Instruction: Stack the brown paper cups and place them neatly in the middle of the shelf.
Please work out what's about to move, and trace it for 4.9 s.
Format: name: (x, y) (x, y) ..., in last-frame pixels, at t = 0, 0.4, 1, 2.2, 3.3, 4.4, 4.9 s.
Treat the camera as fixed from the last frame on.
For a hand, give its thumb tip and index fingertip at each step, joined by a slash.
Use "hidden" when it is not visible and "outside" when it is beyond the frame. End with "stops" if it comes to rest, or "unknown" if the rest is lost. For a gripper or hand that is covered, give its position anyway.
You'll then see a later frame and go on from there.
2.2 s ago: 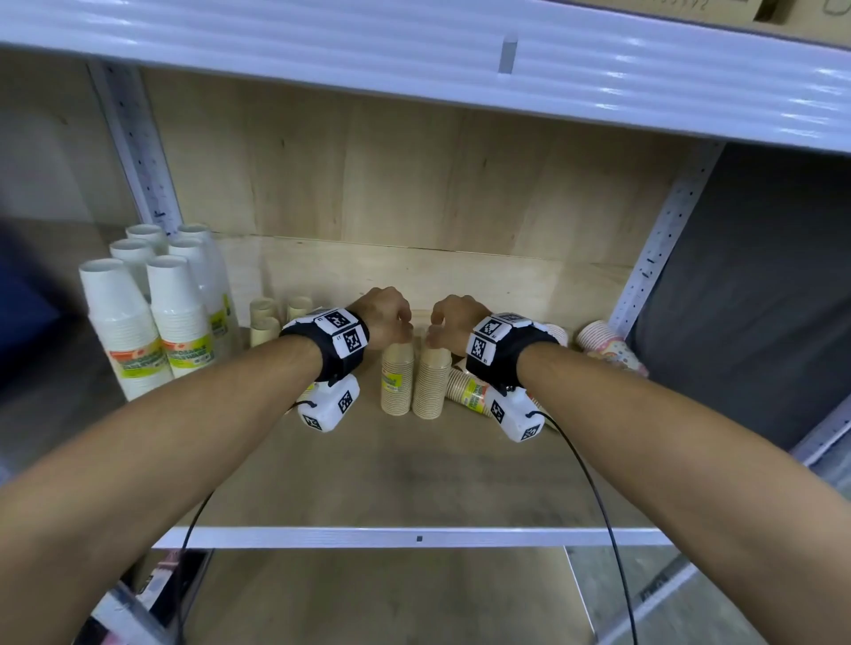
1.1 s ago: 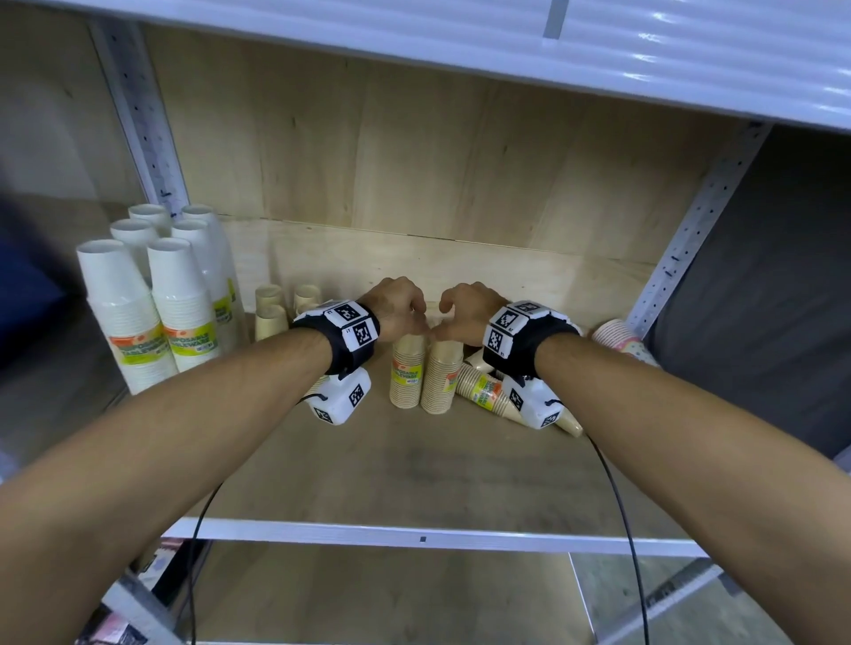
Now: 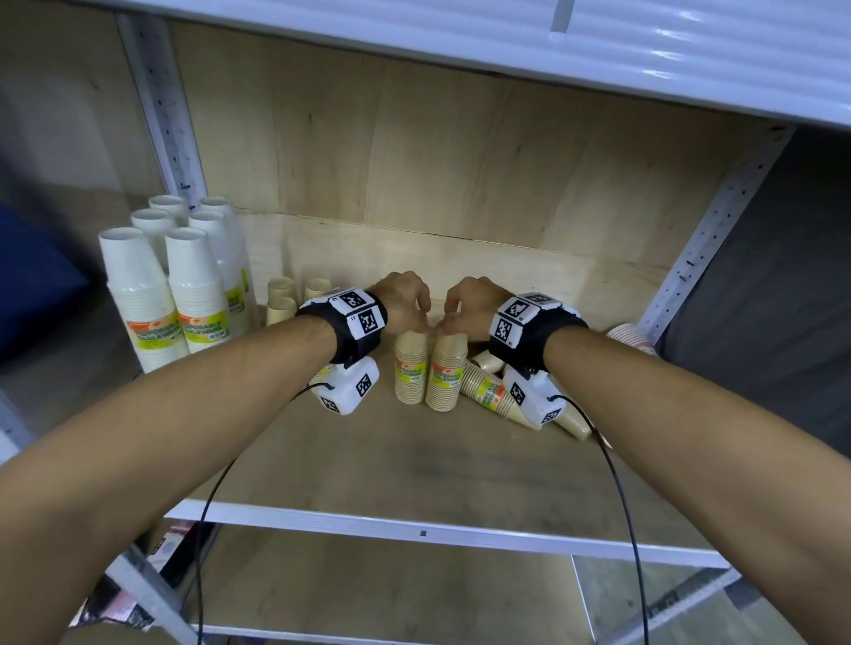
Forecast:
brown paper cup stack: (411, 367) (356, 377) (269, 396) (300, 355) stops
brown paper cup stack: (447, 371) (395, 375) (314, 388) (338, 348) stops
brown paper cup stack: (497, 396) (497, 396) (497, 396) (497, 396) (531, 401) (510, 365) (508, 370)
brown paper cup stack: (568, 418) (568, 418) (568, 418) (568, 418) (556, 381) (542, 384) (536, 384)
left hand: (429, 322)/(427, 309) (367, 330)/(370, 321) (284, 342)/(279, 328) (454, 292)/(453, 278) (510, 422)/(526, 394) (506, 362)/(503, 336) (520, 330)/(513, 314)
right hand: (433, 328)/(447, 316) (382, 331)/(393, 316) (297, 341)/(311, 324) (504, 305)/(502, 296) (547, 414)/(558, 378) (543, 350)/(543, 341) (540, 344)/(539, 334)

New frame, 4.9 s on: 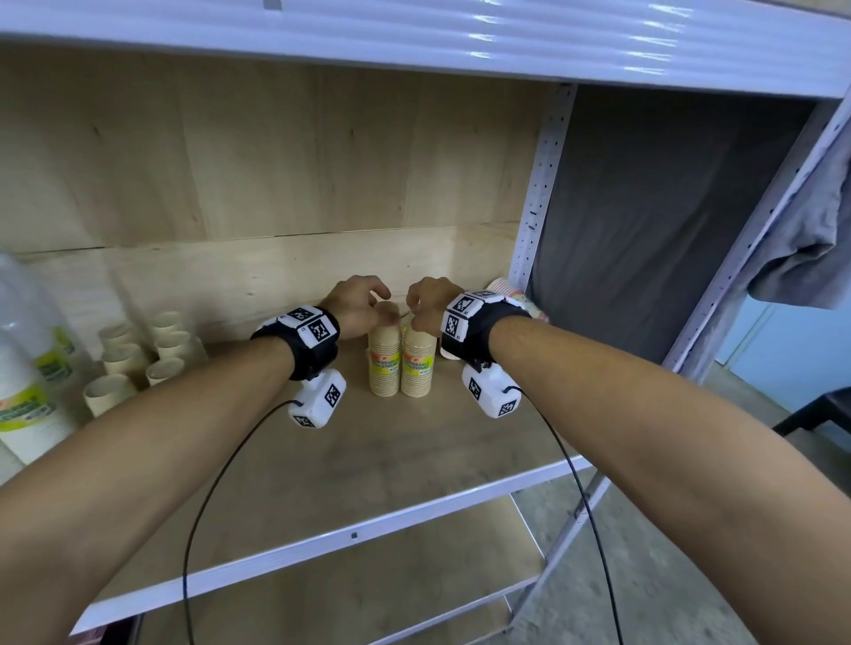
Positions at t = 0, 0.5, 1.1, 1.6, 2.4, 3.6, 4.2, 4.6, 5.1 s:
brown paper cup stack: (384, 354) (383, 358) (279, 406) (146, 464) (119, 481) hidden (98, 444) stops
brown paper cup stack: (418, 359) (418, 360) (352, 390) (226, 436) (179, 457) (153, 413) stops
brown paper cup stack: (366, 319) (366, 319) (366, 319) (366, 319) (366, 319) (366, 319) (368, 318) (373, 318) (358, 301)
brown paper cup stack: hidden hidden hidden hidden hidden (391, 342) (389, 350) (392, 350) (382, 318)
left hand: (398, 311)/(389, 297) (396, 314)/(392, 301) (274, 350)/(272, 340) (123, 419)/(116, 403) (99, 414)/(104, 392) (360, 316)/(360, 287) (363, 336)/(358, 314) (357, 332)/(355, 308) (350, 334)/(346, 302)
right hand: (419, 319)/(417, 309) (414, 317)/(413, 306) (337, 346)/(337, 337) (206, 393)/(197, 374) (148, 417)/(136, 390) (404, 332)/(397, 309) (394, 360)/(391, 336) (397, 345)/(386, 332) (392, 324)/(386, 302)

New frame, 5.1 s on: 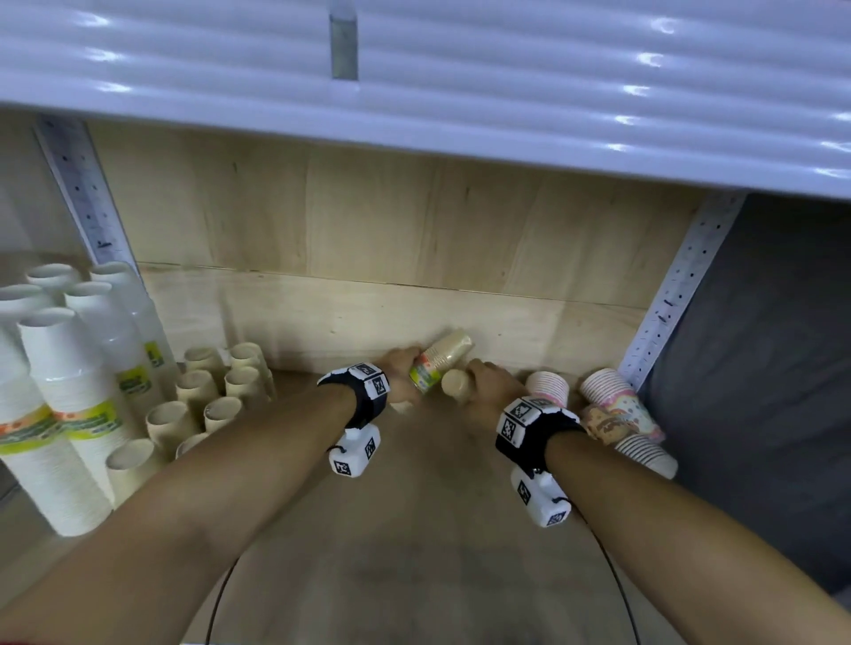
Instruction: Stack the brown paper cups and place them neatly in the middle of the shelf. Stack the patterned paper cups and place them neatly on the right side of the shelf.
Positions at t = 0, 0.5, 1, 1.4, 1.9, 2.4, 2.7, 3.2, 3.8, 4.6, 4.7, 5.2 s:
brown paper cup stack: (436, 363) (420, 396) (418, 408) (418, 417) (414, 426) (333, 474) (233, 537) (116, 580) (123, 586) (139, 602) stops
brown paper cup stack: (459, 386) (454, 407) (453, 418) (454, 424) (453, 429) (384, 470) (306, 521) (198, 561) (198, 562) (203, 572) stops
pink patterned cup stack: (547, 390) (547, 390) (547, 390) (547, 390) (547, 390) (547, 390) (547, 390) (547, 390) (547, 390) (547, 390) (547, 390) (539, 410)
orange patterned cup stack: (606, 522) (606, 522) (606, 522) (606, 522) (606, 522) (606, 522) (606, 522) (606, 522) (606, 522) (606, 522) (606, 522) (594, 483)
left hand: (419, 399)/(424, 361) (424, 433)/(423, 389) (426, 417)/(418, 377) (434, 389)/(442, 358) (421, 392)/(435, 371) (342, 422)/(349, 398) (230, 477)/(246, 447) (99, 542)/(129, 483) (107, 539)/(114, 494) (388, 367)/(380, 353) (427, 375)/(419, 360) (538, 414)/(523, 383)
right hand: (466, 401)/(466, 372) (444, 411)/(461, 383) (446, 414)/(463, 385) (453, 388)/(452, 365) (458, 394)/(450, 377) (387, 424)/(382, 410) (301, 471)/(296, 460) (185, 522)/(181, 513) (164, 528)/(174, 495) (429, 381)/(441, 370) (474, 385)/(486, 376) (575, 435)/(589, 440)

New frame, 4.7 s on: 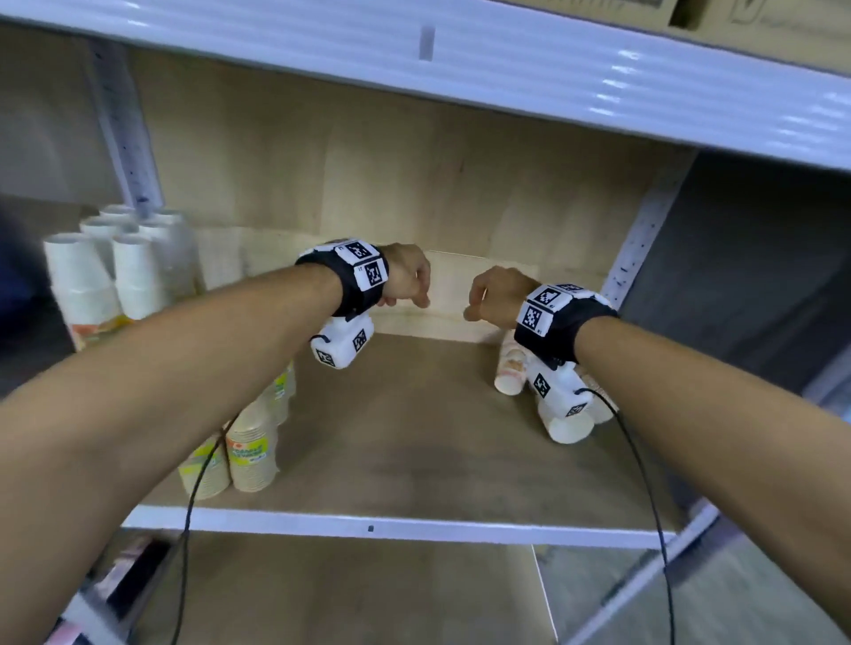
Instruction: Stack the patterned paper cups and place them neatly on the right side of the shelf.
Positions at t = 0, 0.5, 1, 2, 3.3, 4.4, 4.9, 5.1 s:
pink patterned cup stack: (512, 364) (521, 350) (524, 351) (497, 350) (424, 354) (379, 335) stops
pink patterned cup stack: (587, 330) (587, 330) (587, 330) (587, 330) (587, 330) hidden (534, 404) (537, 402)
orange patterned cup stack: (565, 418) (558, 401) (558, 392) (554, 359) (473, 355) (420, 340) stops
orange patterned cup stack: (598, 404) (598, 404) (598, 404) (598, 404) (598, 404) (598, 404) (450, 380) (455, 379)
left hand: (429, 306)/(423, 296) (515, 351)/(504, 330) (529, 371)/(509, 335) (511, 335)/(507, 312) (419, 340)/(427, 330) (398, 324)/(405, 304) (470, 370)/(459, 348) (456, 382)/(450, 365)
right hand: (466, 315)/(476, 311) (544, 370)/(556, 376) (529, 390)/(547, 370) (532, 364)/(564, 349) (459, 349)/(467, 326) (448, 354)/(444, 310) (518, 418)/(530, 393) (528, 427)/(532, 398)

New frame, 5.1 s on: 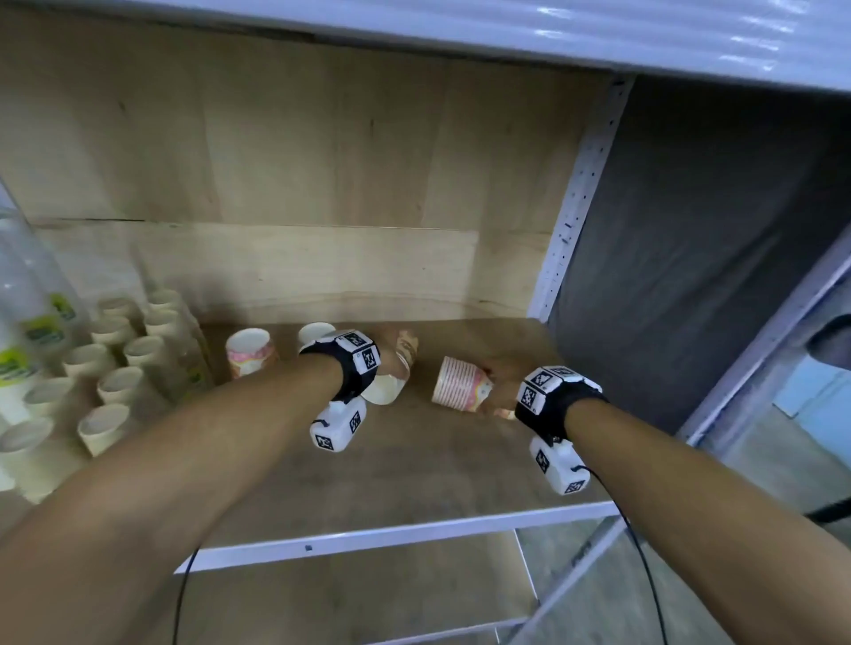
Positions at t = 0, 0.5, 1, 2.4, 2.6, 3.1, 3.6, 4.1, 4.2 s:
pink patterned cup stack: (473, 388) (475, 389) (476, 368) (476, 371) (478, 364) (466, 306) (466, 297) stops
orange patterned cup stack: (392, 368) (399, 372) (419, 321) (429, 360) (430, 354) (427, 297) (434, 286) (440, 284) (441, 282)
left hand: (395, 371)/(389, 353) (407, 378)/(393, 352) (431, 347)/(408, 314) (441, 335)/(440, 323) (441, 330)/(435, 320) (434, 287)/(430, 272) (437, 286)/(433, 271) (444, 276)/(434, 267) (445, 274)/(435, 257)
right hand: (477, 408)/(482, 376) (479, 422)/(488, 369) (479, 354)/(490, 330) (465, 334)/(476, 322) (465, 330)/(478, 320) (457, 294)/(462, 281) (454, 287)/(448, 278) (458, 284)/(455, 268) (459, 277)/(458, 258)

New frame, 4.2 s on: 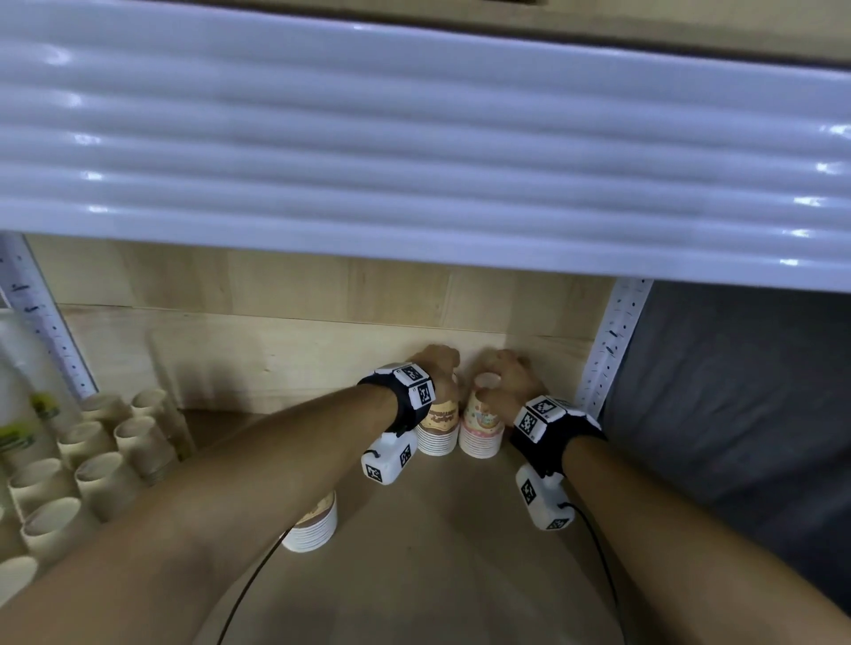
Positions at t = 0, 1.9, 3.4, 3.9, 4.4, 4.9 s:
pink patterned cup stack: hidden (286, 509) (440, 472) (454, 475) (470, 467) (486, 459)
pink patterned cup stack: (483, 419) (490, 397) stops
orange patterned cup stack: (311, 523) (367, 476) (488, 462) (478, 501) (455, 513) (456, 514)
orange patterned cup stack: (439, 422) (431, 524) stops
left hand: (462, 383)/(454, 359) (312, 439)/(314, 413) (447, 434)/(460, 407) (468, 428)/(480, 401) (471, 410)/(491, 407) (466, 484)/(470, 447)
right hand: (478, 388)/(479, 364) (352, 457)/(364, 433) (479, 438)/(475, 427) (478, 475)/(472, 451) (447, 496)/(452, 442) (482, 443)/(489, 408)

